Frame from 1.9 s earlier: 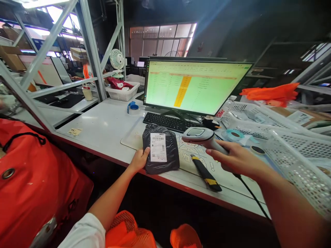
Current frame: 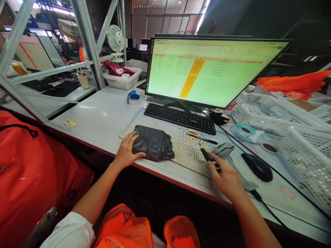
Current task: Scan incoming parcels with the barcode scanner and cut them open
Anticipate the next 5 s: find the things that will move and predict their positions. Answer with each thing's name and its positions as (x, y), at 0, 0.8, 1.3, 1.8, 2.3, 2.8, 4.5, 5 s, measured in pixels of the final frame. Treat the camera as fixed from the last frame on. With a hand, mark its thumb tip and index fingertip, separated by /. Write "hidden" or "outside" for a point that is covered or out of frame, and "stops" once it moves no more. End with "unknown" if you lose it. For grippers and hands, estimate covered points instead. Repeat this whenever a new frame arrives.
black plastic mailer bag: (153, 143) (153, 143) (158, 148) (158, 147) (159, 147) (158, 150) hidden hidden
black and yellow utility knife: (209, 159) (193, 165) (203, 159) (207, 160) stops
flat beige packet: hidden hidden hidden hidden hidden (154, 154) (173, 211) (154, 154)
left hand: (146, 155)/(140, 136) (147, 155)/(142, 137) (155, 151)/(157, 143) (157, 147)/(159, 145) (157, 142)/(157, 143) (153, 164)/(151, 166) (160, 225)/(169, 215) (146, 154)/(147, 145)
right hand: (206, 160)/(202, 151) (197, 166)/(189, 162) (198, 155)/(199, 149) (157, 134)/(153, 130) (158, 134)/(154, 129) (149, 143)/(152, 133) unknown

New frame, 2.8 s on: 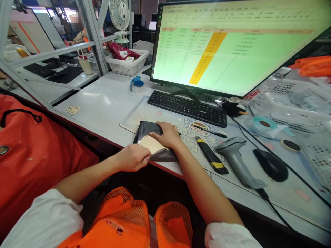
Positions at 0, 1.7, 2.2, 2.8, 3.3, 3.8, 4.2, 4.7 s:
gray barcode scanner: (237, 161) (237, 161) (237, 161) (236, 154) (232, 149) (247, 152) (257, 155) (257, 155)
flat beige packet: (153, 145) (166, 201) (152, 145) (164, 132) (162, 133) (163, 135) stops
left hand: (150, 154)/(149, 156) (150, 213)/(162, 204) (143, 145)/(147, 136) (161, 136)/(159, 129) stops

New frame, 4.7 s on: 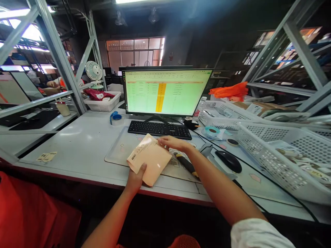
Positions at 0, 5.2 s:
right hand: (157, 141)/(158, 144) (207, 157)/(213, 158)

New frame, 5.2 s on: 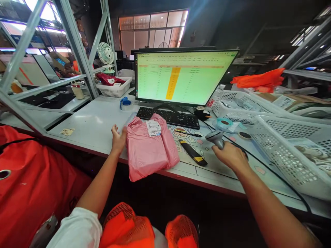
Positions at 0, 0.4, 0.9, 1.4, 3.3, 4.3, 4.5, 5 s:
gray barcode scanner: (218, 142) (211, 147) (214, 153) (214, 153) (166, 120) (206, 141) (213, 145) (213, 145)
right hand: (211, 145)/(218, 147) (207, 150)/(215, 146) (162, 135)/(163, 127) (167, 135)/(166, 131) (187, 126)/(205, 132) (208, 145)/(215, 147) (198, 131)/(201, 127) (179, 125)/(183, 124)

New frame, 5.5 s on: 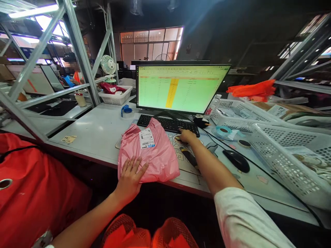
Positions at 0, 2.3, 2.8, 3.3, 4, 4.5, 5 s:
black and yellow utility knife: (190, 159) (138, 136) (203, 169) (190, 160) stops
left hand: (135, 179)/(148, 163) (124, 144)/(126, 147) (125, 145)/(126, 149) (150, 156)/(152, 149) (153, 160)/(151, 156) (156, 155)/(153, 154) (156, 156)/(149, 158)
right hand: (178, 136)/(180, 129) (140, 137)/(134, 133) (206, 170)/(197, 163) (190, 152)/(187, 147) (146, 140)/(144, 138) (150, 139)/(147, 138) (147, 144)/(144, 141)

